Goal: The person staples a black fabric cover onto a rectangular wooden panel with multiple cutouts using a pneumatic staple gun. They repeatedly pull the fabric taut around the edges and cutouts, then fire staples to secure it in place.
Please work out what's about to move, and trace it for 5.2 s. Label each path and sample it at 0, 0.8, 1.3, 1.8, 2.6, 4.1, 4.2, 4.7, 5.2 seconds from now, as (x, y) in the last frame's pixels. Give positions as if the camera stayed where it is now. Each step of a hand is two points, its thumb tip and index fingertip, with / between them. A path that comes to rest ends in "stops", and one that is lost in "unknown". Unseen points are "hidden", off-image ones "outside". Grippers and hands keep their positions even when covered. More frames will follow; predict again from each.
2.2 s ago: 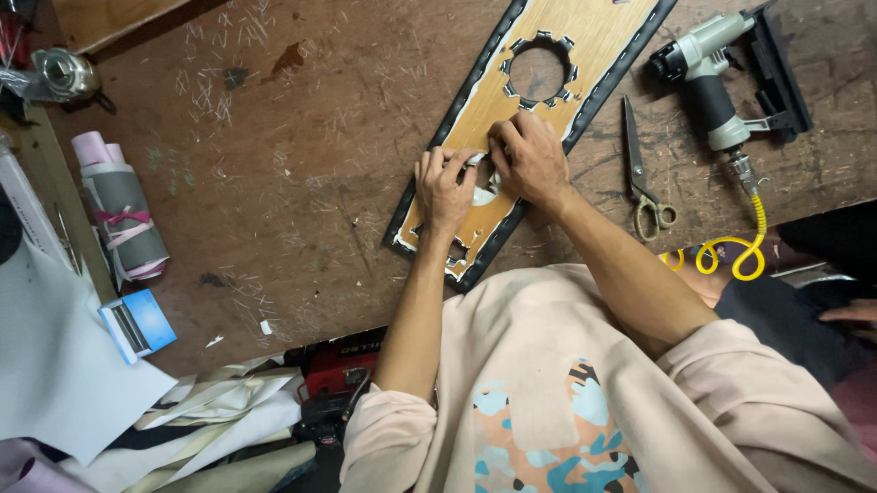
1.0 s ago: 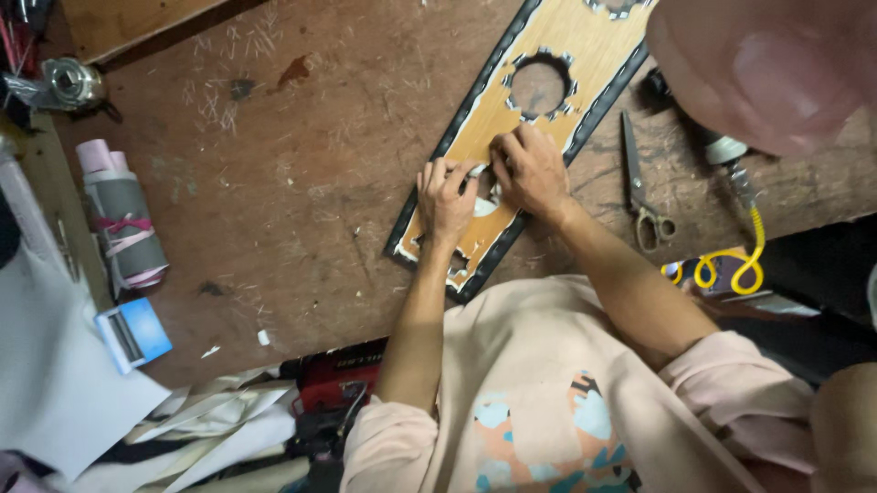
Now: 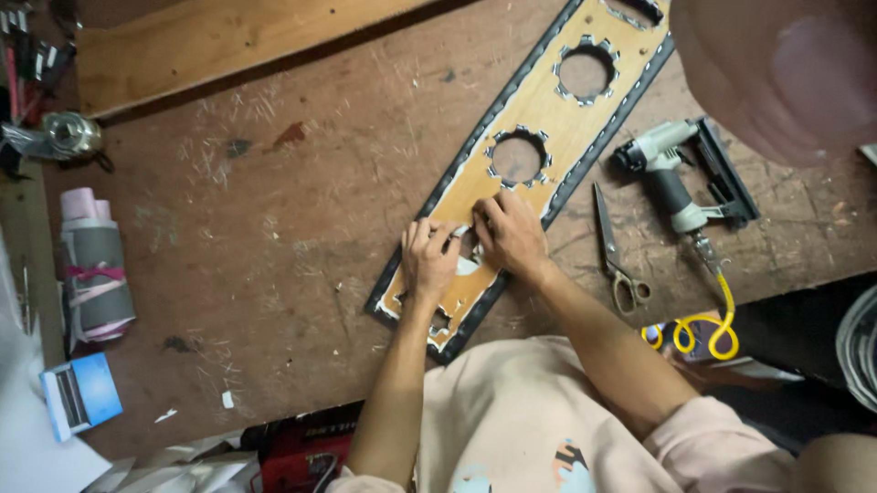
wooden panel with cutouts and black fabric cover: (518, 157) (516, 161) (512, 149) (515, 133) (516, 141) (514, 145) (514, 142) (510, 142) (512, 102)
left hand: (458, 235)/(458, 225) (458, 238)/(460, 224) (456, 233)/(459, 218) (454, 223)/(458, 207) (462, 227)/(464, 211) (458, 221)/(459, 206) (459, 221)/(458, 207) (461, 213)/(456, 208) (479, 213)/(468, 211)
right hand: (476, 218)/(480, 209) (476, 219)/(479, 210) (472, 211)/(477, 202) (475, 201)/(478, 191) (480, 204)/(484, 196) (467, 206)/(465, 194) (475, 206)/(473, 193) (535, 193)/(568, 187) (557, 164)/(553, 167)

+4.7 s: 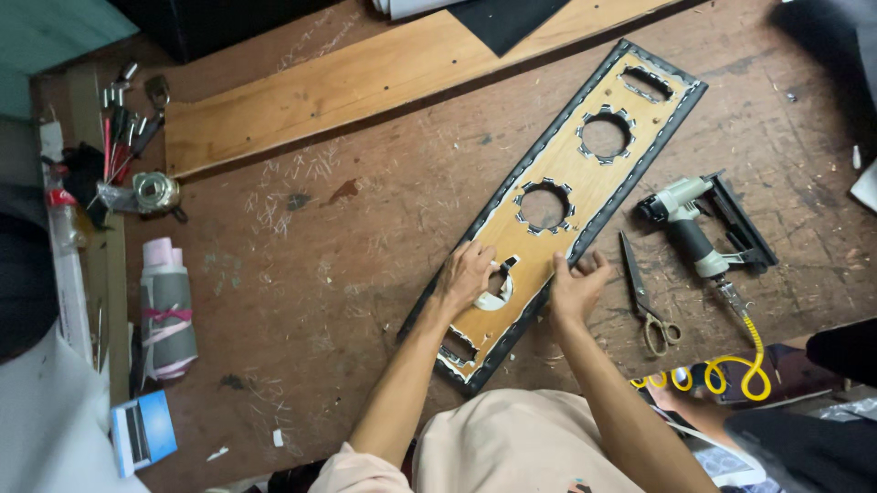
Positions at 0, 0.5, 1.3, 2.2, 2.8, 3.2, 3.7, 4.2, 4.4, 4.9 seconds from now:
wooden panel with cutouts and black fabric cover: (544, 207) (548, 173) (440, 280) (438, 288) (435, 283) (439, 276) (434, 293) stops
pneumatic staple gun with yellow hose: (700, 225) (700, 225) (700, 225) (700, 225) (717, 232) (727, 225) (534, 326) (516, 330) (515, 332) (517, 339)
left hand: (494, 265)/(490, 260) (511, 265)/(502, 262) (513, 305)/(509, 321) (504, 311)/(498, 315) (497, 316)/(491, 317) (497, 312)/(492, 317) (493, 321)/(491, 326) stops
right hand: (564, 254)/(595, 252) (586, 227)/(582, 231) (491, 254)/(493, 236) (503, 261)/(499, 242) (692, 244)/(749, 195) (723, 243)/(755, 221) (584, 339)/(575, 311) (571, 326)/(569, 317) (569, 325)/(568, 317) (569, 335)/(566, 322)

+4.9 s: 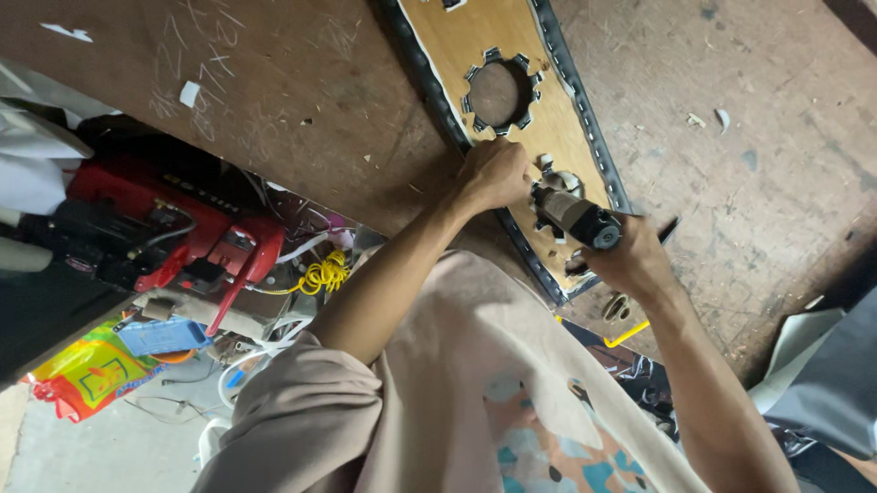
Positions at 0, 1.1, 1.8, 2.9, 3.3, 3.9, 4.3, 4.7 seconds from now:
wooden panel with cutouts and black fabric cover: (499, 93) (522, 63) (526, 72) (675, 26) (677, 27) (661, 21) (665, 24) (666, 17)
pneumatic staple gun with yellow hose: (581, 219) (758, 226) (773, 238) (773, 238) (773, 238) (758, 217) (739, 227) (674, 197)
left hand: (521, 172)/(514, 174) (569, 188)/(543, 186) (559, 193)/(539, 202) (598, 173)/(590, 171) (600, 152)/(591, 151) (580, 142)/(554, 100) (576, 141)/(557, 110) (575, 134)/(558, 107)
right hand: (593, 247)/(596, 234) (741, 245)/(748, 228) (672, 219)/(708, 200) (638, 183)/(694, 172) (634, 176)/(686, 166) (696, 226)/(755, 211) (701, 246)/(733, 231) (663, 236)/(686, 203)

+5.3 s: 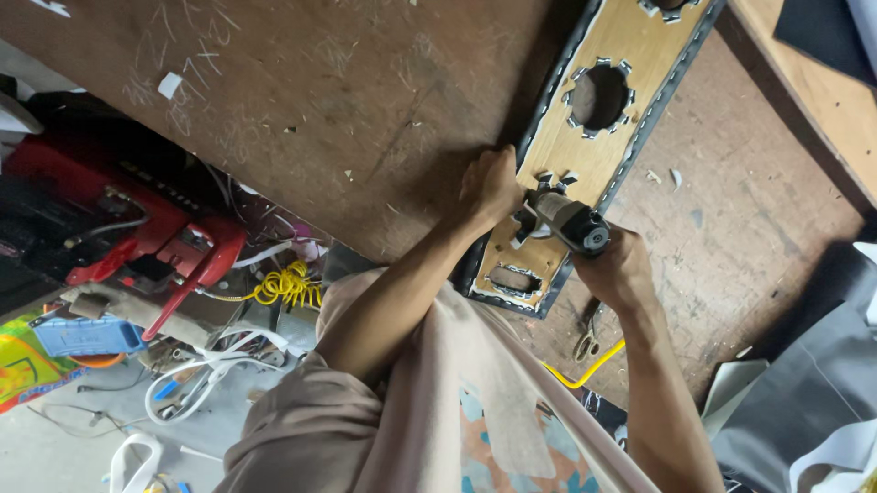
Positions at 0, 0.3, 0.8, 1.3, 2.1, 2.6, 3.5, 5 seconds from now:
wooden panel with cutouts and black fabric cover: (600, 97) (595, 100) (598, 104) (600, 107) (613, 101) (487, 98) (462, 173) (508, 197)
pneumatic staple gun with yellow hose: (570, 223) (569, 223) (570, 237) (574, 236) (663, 306) (655, 303) (653, 312) (653, 312)
left hand: (518, 181)/(511, 165) (508, 181)/(509, 171) (510, 181)/(511, 171) (511, 185)/(510, 172) (556, 132)/(543, 113) (494, 187)/(487, 169) (543, 188)/(527, 170) (572, 166)/(553, 160)
right hand: (577, 245)/(581, 235) (574, 244)/(579, 234) (578, 258)/(579, 238) (580, 262)/(585, 249) (640, 316)/(678, 308) (632, 304)/(667, 296) (630, 213)/(650, 206) (643, 159)/(656, 164)

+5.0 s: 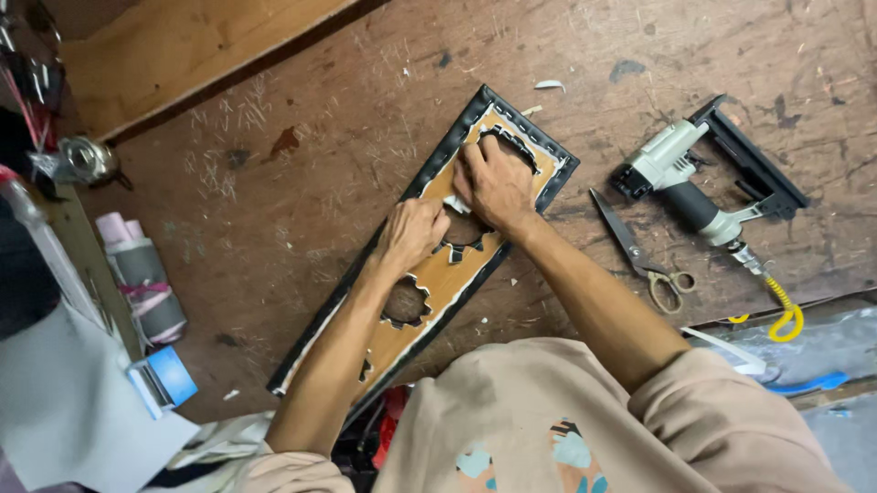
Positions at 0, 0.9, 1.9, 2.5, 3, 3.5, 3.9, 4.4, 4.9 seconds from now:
wooden panel with cutouts and black fabric cover: (407, 297) (407, 288) (411, 303) (407, 306) (386, 304) stops
left hand: (441, 210)/(431, 218) (440, 203)/(435, 206) (427, 211)/(420, 217) (448, 230)/(435, 211) (438, 220)/(432, 209) (435, 223)/(437, 199) (438, 220)/(438, 215) (463, 207)/(435, 220) (451, 201)/(440, 193)
right hand: (452, 166)/(463, 155) (454, 162)/(465, 147) (447, 180)/(438, 147) (446, 178)/(438, 147) (473, 158)/(489, 139) (473, 161)/(485, 142) (470, 177)/(492, 147) (449, 188)/(486, 136) (438, 197)/(476, 136)

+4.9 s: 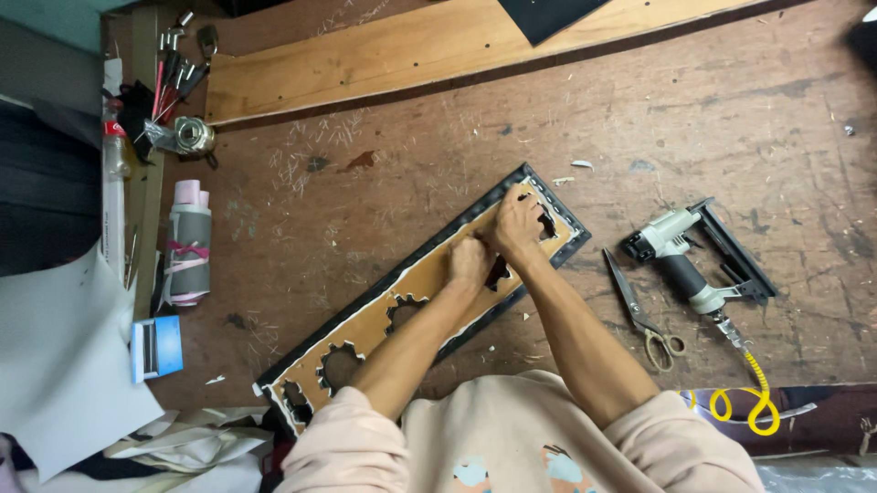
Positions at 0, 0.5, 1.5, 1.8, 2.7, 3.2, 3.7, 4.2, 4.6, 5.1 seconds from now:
wooden panel with cutouts and black fabric cover: (408, 316) (427, 328) (429, 335) (426, 338) (426, 339) (426, 343) (429, 344) stops
pneumatic staple gun with yellow hose: (692, 257) (692, 257) (692, 257) (680, 248) (476, 266) (472, 266) (472, 267) (479, 264) stops
left hand: (480, 245)/(472, 237) (470, 248)/(470, 245) (469, 255)/(446, 237) (470, 256)/(448, 240) (469, 259)/(450, 244) (465, 257)/(448, 242) (454, 248)/(454, 238) stops
right hand: (472, 232)/(514, 189) (472, 235)/(514, 188) (621, 230)/(635, 199) (656, 283)/(706, 231) (503, 292)/(506, 279) (502, 287)/(504, 270) (505, 288)/(500, 268) (517, 286)/(510, 273) (518, 288)/(518, 275) (517, 288)/(507, 272)

